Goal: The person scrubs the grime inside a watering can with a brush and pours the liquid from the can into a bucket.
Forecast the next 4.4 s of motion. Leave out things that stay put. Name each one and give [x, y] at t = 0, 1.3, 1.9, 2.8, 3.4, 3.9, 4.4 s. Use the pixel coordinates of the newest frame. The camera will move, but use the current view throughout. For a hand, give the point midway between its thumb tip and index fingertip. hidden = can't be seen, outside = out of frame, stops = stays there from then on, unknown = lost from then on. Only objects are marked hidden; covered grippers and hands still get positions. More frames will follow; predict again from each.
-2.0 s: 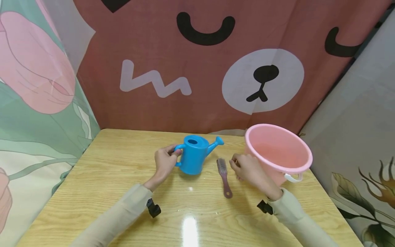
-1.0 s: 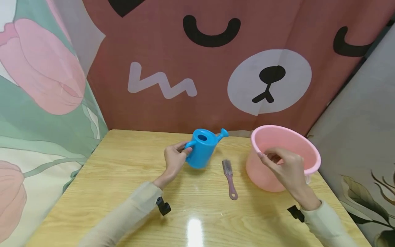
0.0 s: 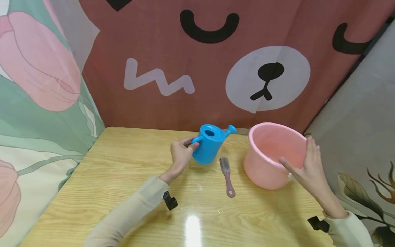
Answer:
blue plastic watering can: [209, 144] [227, 132] [237, 130] [240, 125] [241, 124] [244, 123] [247, 122]
left hand: [200, 139] [218, 127] [229, 126] [238, 126] [241, 127] [246, 127] [249, 130]

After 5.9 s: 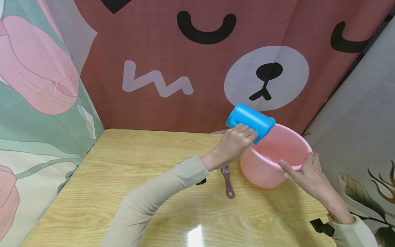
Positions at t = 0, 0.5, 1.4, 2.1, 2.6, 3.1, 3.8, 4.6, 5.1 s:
blue plastic watering can: [251, 123] [252, 123] [255, 124] [256, 124] [257, 124] stops
left hand: [256, 137] [257, 139] [257, 140] [257, 142] [256, 142] stops

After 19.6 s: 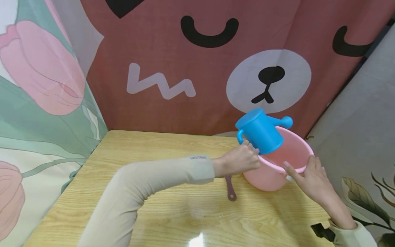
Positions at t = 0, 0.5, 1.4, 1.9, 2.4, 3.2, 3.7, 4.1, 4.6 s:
blue plastic watering can: [260, 132] [258, 130] [252, 129] [248, 130] [245, 130] [236, 130] [227, 133] [214, 133] [206, 135]
left hand: [253, 159] [254, 155] [253, 151] [248, 149] [245, 147] [234, 141] [224, 141] [212, 139] [202, 141]

